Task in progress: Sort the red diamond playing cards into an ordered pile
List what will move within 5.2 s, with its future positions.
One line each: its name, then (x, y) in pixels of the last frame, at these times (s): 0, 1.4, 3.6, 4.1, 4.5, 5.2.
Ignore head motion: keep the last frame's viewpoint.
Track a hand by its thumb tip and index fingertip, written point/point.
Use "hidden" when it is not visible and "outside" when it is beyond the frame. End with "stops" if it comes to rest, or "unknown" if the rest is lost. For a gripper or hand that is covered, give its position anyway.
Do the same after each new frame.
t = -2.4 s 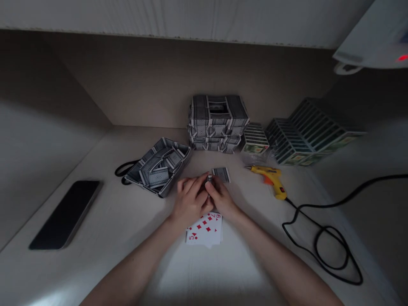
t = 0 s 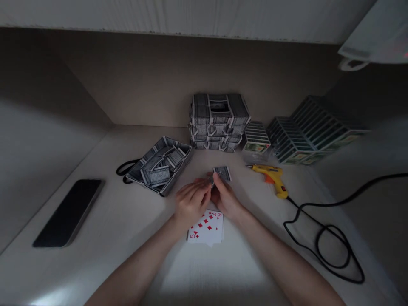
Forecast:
folded grey patterned card piece: (213, 182) (214, 185) (213, 185) (211, 187) (210, 189) (209, 192)
left hand: (208, 193)/(213, 190) (209, 192)/(213, 190) (206, 191)/(210, 190) (209, 195)/(210, 197) (205, 195)/(207, 196) (205, 192)/(208, 185)
right hand: (215, 174)/(209, 177) (217, 174)/(215, 177) (216, 176)/(217, 181) unknown

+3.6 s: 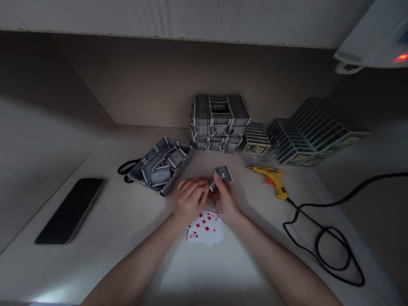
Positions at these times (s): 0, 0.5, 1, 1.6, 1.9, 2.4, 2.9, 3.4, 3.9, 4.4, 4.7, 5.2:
folded grey patterned card piece: (213, 185) (211, 187) (210, 189) (209, 192) (211, 187) (204, 185) (203, 185) (205, 186) (202, 184) (204, 186) (205, 191) (204, 188)
left hand: (206, 191)/(210, 190) (209, 195)/(210, 197) (205, 195)/(207, 196) (206, 192)/(208, 185) (207, 200)/(206, 179) (203, 194)/(203, 176) (202, 193)/(202, 176) (202, 194)/(205, 178) (202, 192)/(205, 175) (205, 185)/(202, 180) (207, 187)/(204, 187) (194, 177)/(200, 184)

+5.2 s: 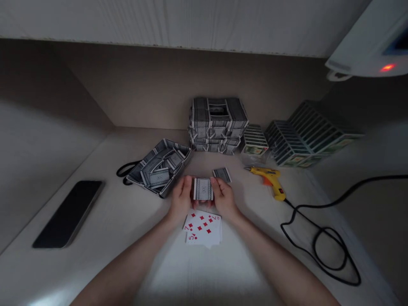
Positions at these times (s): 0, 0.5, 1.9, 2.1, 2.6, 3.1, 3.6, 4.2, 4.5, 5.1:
folded grey patterned card piece: (203, 190) (205, 184) (207, 181) (202, 182) hidden hidden hidden hidden hidden hidden
five of diamonds card: (201, 233) (201, 233) (201, 233) (201, 233) (201, 233) (203, 196) (203, 194) (202, 194) (203, 193) (206, 188)
pile of face-up playing cards: (208, 231) (208, 231) (208, 231) (208, 231) (208, 231) (206, 198) (206, 196) (204, 196) (204, 196) (201, 207)
left hand: (193, 180)/(199, 186) (205, 189)/(202, 198) (204, 193)/(203, 183) (197, 185)/(195, 190) (210, 218)/(213, 196) (210, 210)/(208, 185) (206, 201)/(207, 179) (205, 201)/(206, 178) (206, 200)/(205, 178) (199, 187)/(199, 186)
right hand: (212, 180)/(208, 189) (211, 181)/(209, 183) (206, 189)/(217, 169) (203, 194)/(214, 170) (223, 173)/(218, 174) (221, 174)/(216, 176) (209, 182)/(207, 187) (207, 186)/(204, 181) (204, 189)/(205, 183) (221, 173)/(220, 176)

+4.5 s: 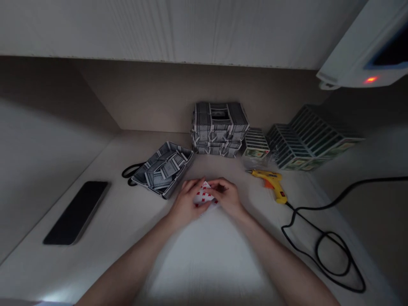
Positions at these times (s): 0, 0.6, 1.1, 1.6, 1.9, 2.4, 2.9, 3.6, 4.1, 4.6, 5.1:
five of diamonds card: (204, 194) (208, 189) (208, 186) (206, 180) (205, 185) (199, 185) (197, 187) stops
seven of diamonds card: hidden hidden (220, 175) (219, 176) (215, 178) (210, 180) (208, 186) stops
pile of face-up playing cards: (205, 196) (200, 206) stops
left hand: (208, 201)/(206, 179) (201, 188)/(200, 187) (202, 188)/(202, 181) (203, 189)/(201, 181) (206, 194)/(205, 194) (206, 192)/(206, 194) (203, 185)/(203, 188) (200, 182)/(200, 186) (200, 183)/(202, 185) stops
right hand: (206, 190)/(207, 185) (222, 174)/(222, 178) (220, 175)/(220, 177) (217, 177)/(216, 178) (213, 181)/(212, 180) (215, 180)/(213, 183) (215, 178)/(215, 185) (211, 182)/(214, 191) (211, 183)/(215, 191) (211, 183)/(210, 187) (210, 186)/(207, 187)

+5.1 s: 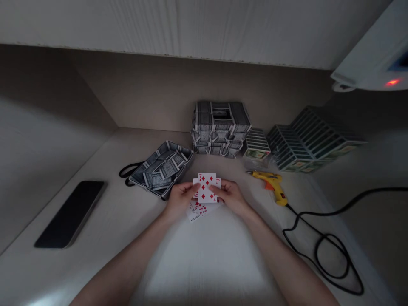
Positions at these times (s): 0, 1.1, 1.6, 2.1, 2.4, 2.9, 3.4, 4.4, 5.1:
five of diamonds card: (196, 188) (196, 187) (199, 185) (219, 185) (220, 186) (220, 185) (219, 186) (220, 187) (219, 189)
left hand: (203, 186)/(204, 189) (200, 186)/(201, 185) (199, 187)/(202, 188) (204, 190)/(205, 188) (204, 189)/(205, 188) (205, 188)/(205, 189) (206, 189)/(199, 199) (203, 190)/(204, 188) (202, 186)/(199, 193)

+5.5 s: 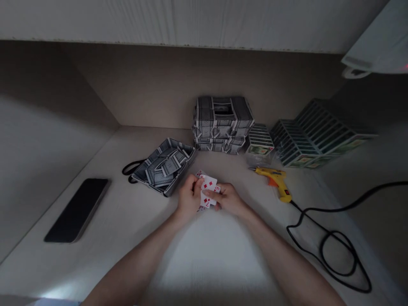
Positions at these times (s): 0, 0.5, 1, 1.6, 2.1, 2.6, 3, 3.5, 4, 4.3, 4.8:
five of diamonds card: (217, 189) (224, 183) (224, 183) (225, 180) (222, 182) (217, 178) hidden hidden hidden hidden hidden
seven of diamonds card: (208, 190) (212, 182) (212, 184) (212, 182) (209, 186) (205, 181) (212, 181) (213, 181) (212, 183) (216, 184) (212, 183)
left hand: (202, 181)/(199, 189) (203, 179)/(202, 187) (206, 182)/(201, 191) (203, 182)/(200, 196) (205, 184)/(203, 190) (199, 182)/(200, 184) (206, 192)/(209, 194) (206, 191)/(207, 189) (207, 191)/(208, 194) (210, 195)/(213, 193) (206, 191)/(207, 193)
right hand: (205, 192)/(209, 200) (212, 184)/(216, 193) (212, 184)/(219, 194) (216, 181)/(217, 189) (212, 185)/(214, 195) (216, 182)/(213, 182) (218, 184)/(215, 183) (220, 184)/(217, 180) (220, 183)/(218, 176) (220, 185)/(219, 176) (219, 181)/(216, 178)

